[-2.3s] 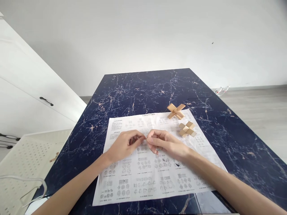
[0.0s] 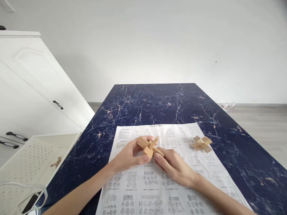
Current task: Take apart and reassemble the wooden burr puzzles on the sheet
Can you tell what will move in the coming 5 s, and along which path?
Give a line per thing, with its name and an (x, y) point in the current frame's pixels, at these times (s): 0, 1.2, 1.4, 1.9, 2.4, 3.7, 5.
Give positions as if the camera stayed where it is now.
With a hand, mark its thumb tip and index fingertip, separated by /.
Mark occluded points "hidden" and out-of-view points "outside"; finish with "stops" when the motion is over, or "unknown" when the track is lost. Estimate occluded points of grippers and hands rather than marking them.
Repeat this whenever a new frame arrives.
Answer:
darker notched wooden slat: (148, 149) (148, 150) (148, 155) (144, 146) (144, 146) (144, 146) (142, 149)
slotted wooden slat marked 2: (152, 145) (148, 143) (154, 136) (154, 139) (148, 153) (138, 146) (139, 152)
notched wooden slat marked 3: (150, 147) (152, 144) (157, 137) (156, 140) (154, 151) (166, 135) (147, 148)
left hand: (151, 160)/(154, 141) (151, 149)/(156, 147) (155, 161)/(157, 148) (157, 168)/(147, 128) (157, 175)/(153, 137) (145, 157)/(145, 132) (147, 153)/(149, 140)
right hand: (153, 154)/(161, 166) (158, 147)/(161, 164) (165, 139)/(164, 155) (164, 139)/(168, 159) (161, 147)/(171, 167) (175, 132)/(189, 150) (158, 151)/(152, 148)

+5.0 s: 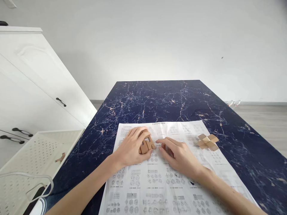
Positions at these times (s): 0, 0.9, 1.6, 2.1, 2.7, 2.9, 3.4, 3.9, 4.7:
darker notched wooden slat: (146, 146) (120, 131) (125, 133) stops
slotted wooden slat marked 2: (143, 149) (116, 136) (120, 138) stops
notched wooden slat marked 3: (151, 144) (123, 126) (128, 128) stops
chunky wooden block burr puzzle: (208, 142) (208, 142) (193, 144) (184, 146) (171, 168) (168, 166) (158, 138) (156, 147) (156, 147)
left hand: (151, 150)/(152, 136) (145, 139)/(147, 132) (147, 142)/(149, 137) (147, 142)/(150, 138) (170, 165)/(167, 162) (167, 157)/(163, 161) (152, 135)/(154, 140) (164, 159)/(162, 150) (165, 166)/(160, 140)
right hand: (162, 148)/(155, 144) (168, 139)/(164, 139) (182, 130)/(180, 129) (185, 129)/(183, 132) (179, 133)/(174, 141) (177, 135)/(172, 142) (165, 139)/(162, 145) (160, 149)/(165, 154) (161, 146)/(169, 160)

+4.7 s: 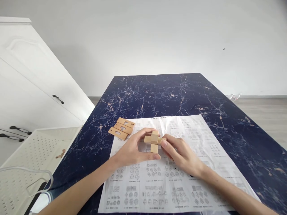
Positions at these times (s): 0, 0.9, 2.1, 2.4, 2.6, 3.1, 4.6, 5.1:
chunky wooden block burr puzzle: (154, 141) (155, 142) (153, 148) (154, 150) (152, 150) (152, 146) (155, 137) (152, 147)
left hand: (163, 160)/(159, 134) (164, 157)/(161, 136) (158, 141)/(148, 157) (158, 147)/(150, 164) (159, 151)/(156, 160) (154, 133)/(150, 147) (143, 127)/(147, 134) (153, 140)/(150, 143)
right hand: (160, 140)/(167, 153) (162, 142)/(167, 154) (162, 147)/(159, 149) (161, 152)/(158, 151) (160, 151)/(157, 151) (157, 151)/(158, 149) (162, 137)/(165, 144) (159, 144)/(160, 144)

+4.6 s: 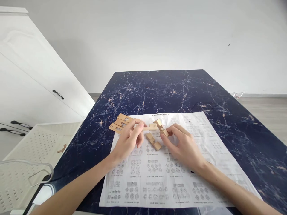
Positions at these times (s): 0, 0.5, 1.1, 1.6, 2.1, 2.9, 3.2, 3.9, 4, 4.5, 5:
chunky wooden block burr puzzle: (156, 133) (153, 143) (150, 141) (140, 139) (129, 136) stops
left hand: (144, 123)/(148, 130) (153, 136)/(150, 139) (160, 148)/(156, 139) (144, 135)/(149, 134) (162, 165)/(164, 171) (159, 160)/(159, 164) (159, 159)/(158, 165) (158, 159)/(157, 164) (158, 159)/(156, 164) (156, 159)/(155, 165) (155, 159)/(157, 163)
right hand: (163, 133)/(165, 140) (159, 140)/(160, 140) (163, 134)/(165, 146) (161, 134)/(165, 145) (158, 142)/(160, 152) (157, 142)/(161, 153) (156, 143)/(161, 153) (156, 143)/(160, 152) stops

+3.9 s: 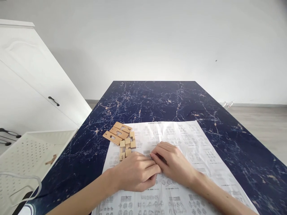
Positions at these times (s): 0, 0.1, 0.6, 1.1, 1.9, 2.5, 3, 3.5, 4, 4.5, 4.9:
darker notched wooden slat: (119, 133) (119, 133) (119, 133) (119, 133) (121, 134) (115, 135) (118, 133) (144, 140) (156, 149) (150, 138) (158, 142)
slotted wooden slat marked 2: (113, 138) (113, 138) (113, 138) (113, 138) (115, 140) (115, 139) (116, 137) (140, 149) (151, 159) (158, 150) (174, 137)
notched wooden slat marked 3: (123, 127) (123, 127) (123, 127) (123, 127) (124, 129) (120, 132) (121, 129) (145, 137) (157, 145) (150, 134) (152, 138)
left hand: (154, 171)/(153, 176) (154, 170)/(153, 175) (153, 170)/(152, 177) (151, 170)/(154, 175) (118, 125)/(120, 126) (118, 125)/(115, 132) (118, 125)/(114, 131) (139, 131)/(134, 143) (150, 137)/(148, 149) (143, 129)/(143, 144) (156, 142)/(153, 144)
right hand: (153, 152)/(157, 163) (153, 152)/(157, 163) (153, 152)/(155, 162) (153, 153)/(155, 162) (152, 155)/(154, 165) (152, 156)/(154, 165) (152, 157)/(153, 166) (149, 160)/(151, 161) (151, 154)/(158, 163) (163, 139)/(168, 153) (175, 127)/(181, 144)

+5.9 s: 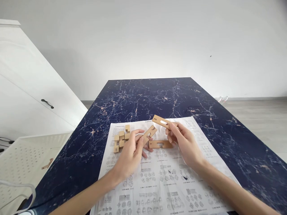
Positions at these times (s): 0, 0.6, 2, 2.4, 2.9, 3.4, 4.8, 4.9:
darker notched wooden slat: (161, 145) (161, 145) (161, 145) (161, 145) (162, 148) (158, 146) (158, 136) (158, 137)
slotted wooden slat marked 2: (163, 122) (157, 124) (152, 131) (148, 135) (146, 132) (147, 133) (144, 130) (145, 131)
notched wooden slat marked 3: (148, 135) (151, 134) (151, 133) (150, 130) (147, 126) (148, 126) (145, 125) (145, 125)
left hand: (145, 136)/(146, 133) (146, 137)/(147, 133) (148, 134)/(147, 133) (150, 136)/(152, 146) (148, 135)/(150, 144) (147, 134)/(151, 146) (145, 133)/(149, 143) (145, 134)/(149, 143)
right hand: (170, 122)/(167, 131) (162, 129)/(157, 127) (161, 139)/(159, 140) (159, 142)/(154, 143) (154, 149)/(154, 138) (154, 148)/(153, 146) (163, 128)/(160, 130) (161, 131)/(160, 134)

